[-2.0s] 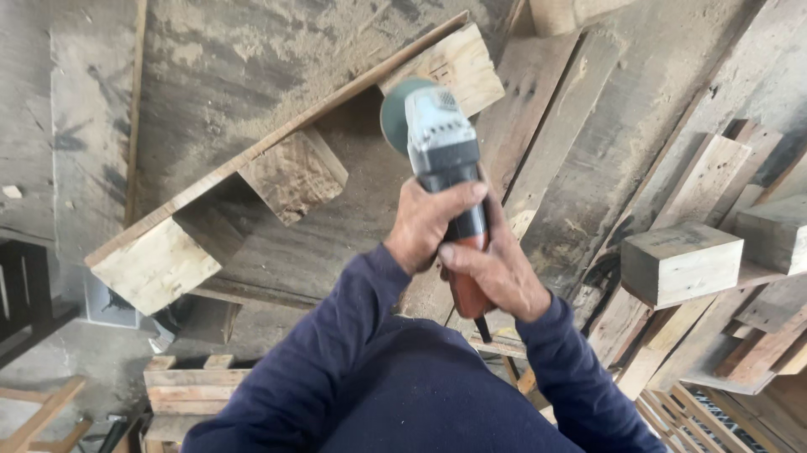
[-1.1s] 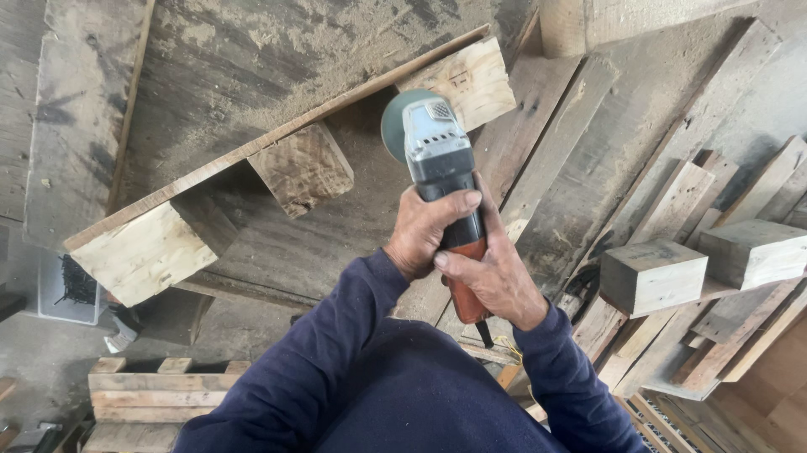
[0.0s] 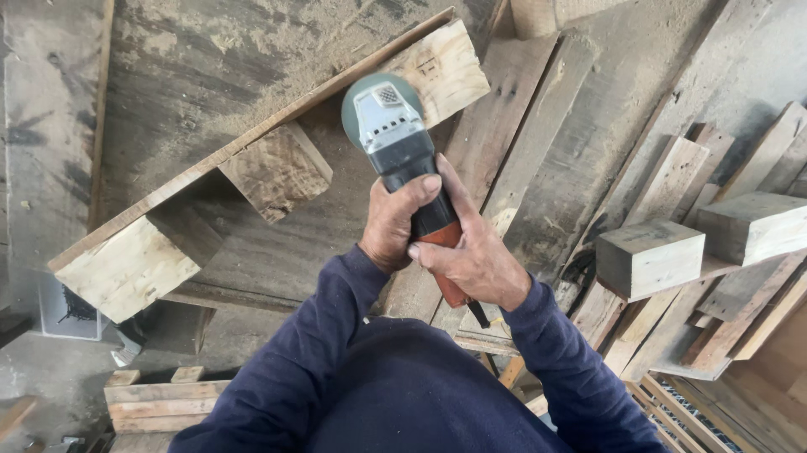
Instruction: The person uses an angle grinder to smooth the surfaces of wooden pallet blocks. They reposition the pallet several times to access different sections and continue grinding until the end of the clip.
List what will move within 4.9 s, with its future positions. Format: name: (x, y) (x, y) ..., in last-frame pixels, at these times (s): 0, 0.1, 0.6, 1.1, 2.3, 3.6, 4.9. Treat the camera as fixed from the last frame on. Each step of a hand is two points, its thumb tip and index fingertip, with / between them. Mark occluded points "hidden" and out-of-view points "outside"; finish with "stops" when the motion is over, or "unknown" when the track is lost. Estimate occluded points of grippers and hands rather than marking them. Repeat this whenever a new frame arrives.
angle grinder with orange handle: (409, 180) (414, 179) (429, 177) (404, 189) (440, 180) (494, 165) (476, 194)
left hand: (430, 180)/(435, 168) (435, 188)/(439, 173) (452, 187)/(450, 175) (428, 197)/(431, 184) (465, 188)/(462, 176) (522, 173)/(510, 161) (519, 220)/(497, 194)
right hand: (419, 252)/(440, 155) (421, 256)/(445, 159) (427, 255)/(457, 165) (417, 266)/(439, 173) (434, 255)/(468, 159) (486, 233)/(519, 158) (472, 280)/(498, 188)

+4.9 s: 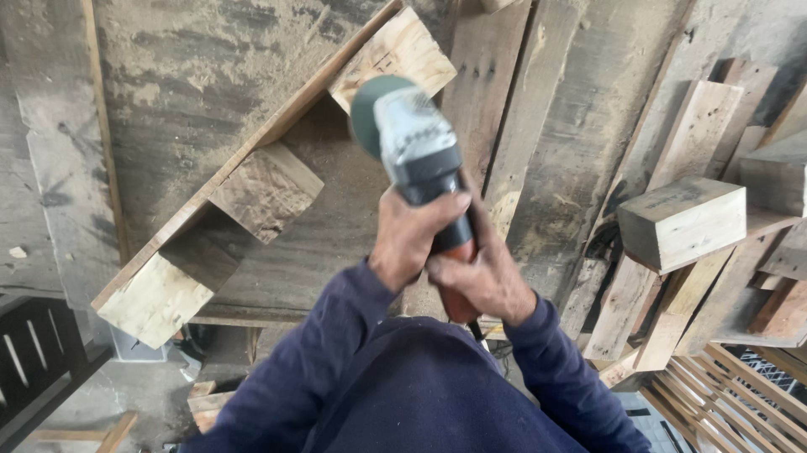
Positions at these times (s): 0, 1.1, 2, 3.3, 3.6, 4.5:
angle grinder with orange handle: (429, 182) (379, 200) (426, 132) (446, 130) (430, 133) (386, 182)
left hand: (464, 203)/(452, 179) (407, 202)/(407, 188) (451, 140)/(447, 129) (475, 141)/(468, 129) (458, 143)/(454, 131) (412, 188)/(411, 172)
right hand: (432, 269)/(462, 174) (394, 273)/(408, 176) (425, 205)/(460, 119) (440, 205)/(479, 121) (430, 207)/(462, 124) (397, 252)/(415, 159)

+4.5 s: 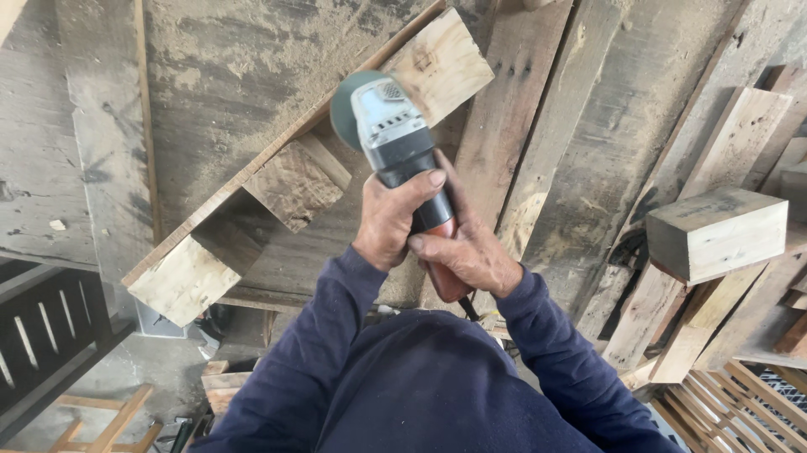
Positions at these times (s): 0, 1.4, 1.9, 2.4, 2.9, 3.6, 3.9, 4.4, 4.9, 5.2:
angle grinder with orange handle: (409, 172) (434, 178) (437, 196) (479, 239) (479, 277) (479, 302) (476, 293) (482, 289) (493, 294) (447, 288)
pallet plank with three wooden blocks: (291, 177) (291, 177) (291, 177) (291, 177) (291, 177) (179, 186) (95, 225) (171, 192) (248, 133) (266, 131)
left hand: (436, 179)/(434, 165) (456, 177)/(463, 162) (459, 201)/(464, 188) (503, 277)/(498, 231) (307, 220)/(225, 171) (109, 228)/(108, 102) outside/(2, 169) (113, 200)/(136, 196) (239, 206)/(213, 178) (194, 208)/(192, 207)
right hand: (416, 243)/(438, 152) (423, 236)/(460, 150) (426, 251)/(450, 187) (455, 285)/(466, 262) (458, 303)/(474, 266) (448, 324)/(469, 290) (454, 324)/(478, 279) (462, 316)/(477, 277) (474, 315)/(481, 280) (423, 315)/(445, 276)

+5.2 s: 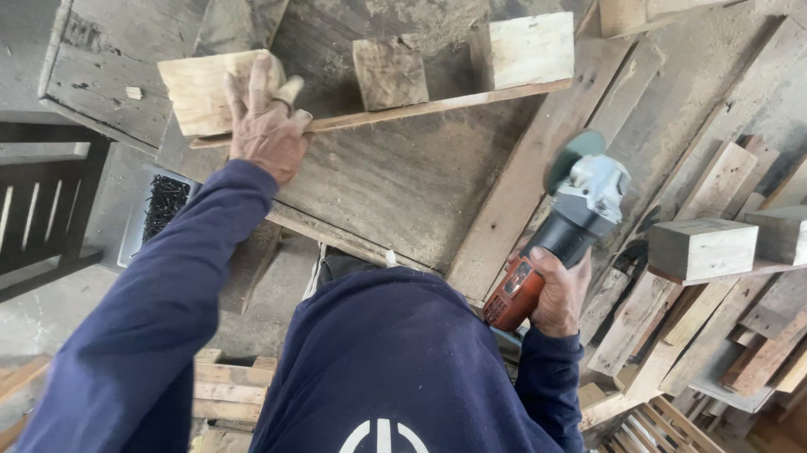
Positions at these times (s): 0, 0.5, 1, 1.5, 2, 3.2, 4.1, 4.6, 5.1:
angle grinder with orange handle: (562, 234) (464, 194) (351, 190) (256, 211) (291, 205) (455, 191) (545, 177) (561, 174) (583, 209)
left hand: (302, 126)/(298, 126) (328, 144)/(322, 119) (350, 210)/(370, 202) (275, 202)/(284, 193) (315, 202)/(320, 192) (483, 197)/(480, 190) (573, 189)/(565, 183) (591, 187)/(580, 183) (585, 202)/(561, 196)
right hand: (539, 252)/(553, 228) (436, 215)/(462, 179) (348, 231)/(370, 180) (262, 242)/(266, 199) (292, 239)/(299, 190) (442, 221)/(459, 182) (529, 202)/(548, 171) (546, 197)/(564, 168) (566, 213)/(577, 198)

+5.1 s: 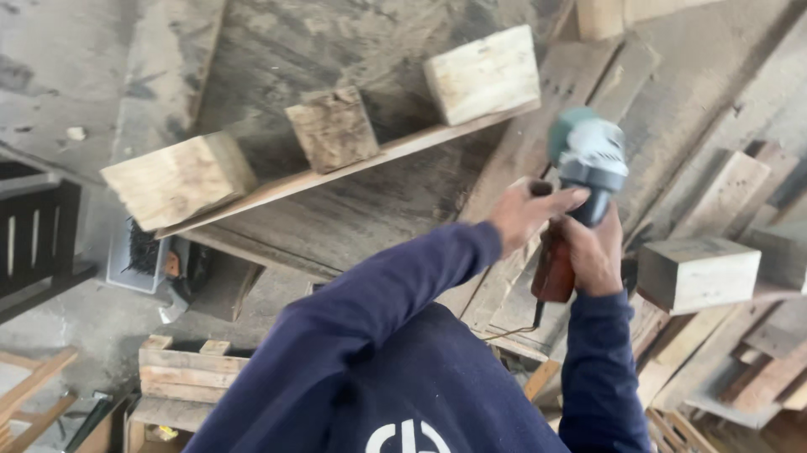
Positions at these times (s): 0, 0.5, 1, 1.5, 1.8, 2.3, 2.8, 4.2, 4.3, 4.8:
angle grinder with orange handle: (580, 205) (553, 252) (583, 303) (596, 396) (563, 431) (546, 437) (522, 379) (516, 305) stops
pallet plank with three wooden blocks: (334, 135) (312, 106) (296, 65) (448, 141) (498, 144) (515, 81) (578, 150) (536, 128) (526, 130) (539, 131)
left hand: (579, 201)/(557, 189) (344, 150)/(307, 39) (322, 126)/outside (424, 188)/(478, 165) (457, 211)/(513, 166) (542, 208)/(594, 162) (565, 256)/(588, 222) (580, 180)/(547, 176) stops
right hand: (558, 213)/(574, 191) (537, 270)/(543, 248) (567, 320)/(566, 293) (585, 407)/(569, 384) (562, 443)/(548, 417) (541, 444)/(539, 417) (517, 388)/(514, 367) (514, 317)/(506, 293) (516, 313)/(506, 290) (515, 308)/(505, 286)

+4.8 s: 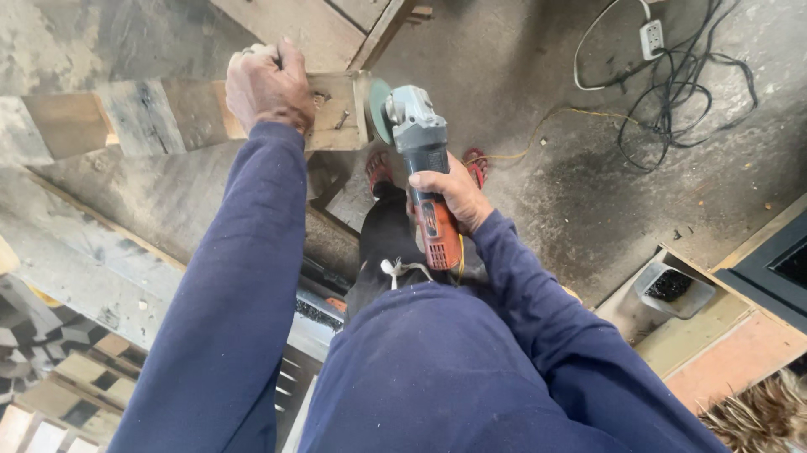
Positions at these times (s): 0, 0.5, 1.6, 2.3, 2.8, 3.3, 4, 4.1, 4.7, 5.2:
angle grinder with orange handle: (426, 166) (422, 155) (429, 159) (428, 195) (432, 185) (437, 183) (449, 215) (445, 217) (436, 199) (436, 204)
pallet plank with three wooden blocks: (154, 117) (153, 111) (153, 96) (161, 110) (162, 111) (163, 110) (161, 115) (159, 113) (169, 102) (174, 96)
left hand: (290, 36)/(287, 72) (292, 32)/(294, 71) (300, 29)/(292, 63) (301, 25)/(296, 60) (297, 20)/(294, 59) (299, 25)/(294, 61) (279, 29)/(290, 76) (291, 38)/(296, 81) (303, 37)/(306, 83) (312, 39)/(313, 77)
right hand: (415, 177)/(413, 161) (416, 169)/(416, 154) (424, 172)/(423, 164) (418, 204)/(418, 191) (425, 195)/(424, 181) (426, 190)/(426, 176) (431, 246)/(450, 192) (427, 250)/(451, 194) (429, 239)/(450, 177) (430, 245)/(455, 186)

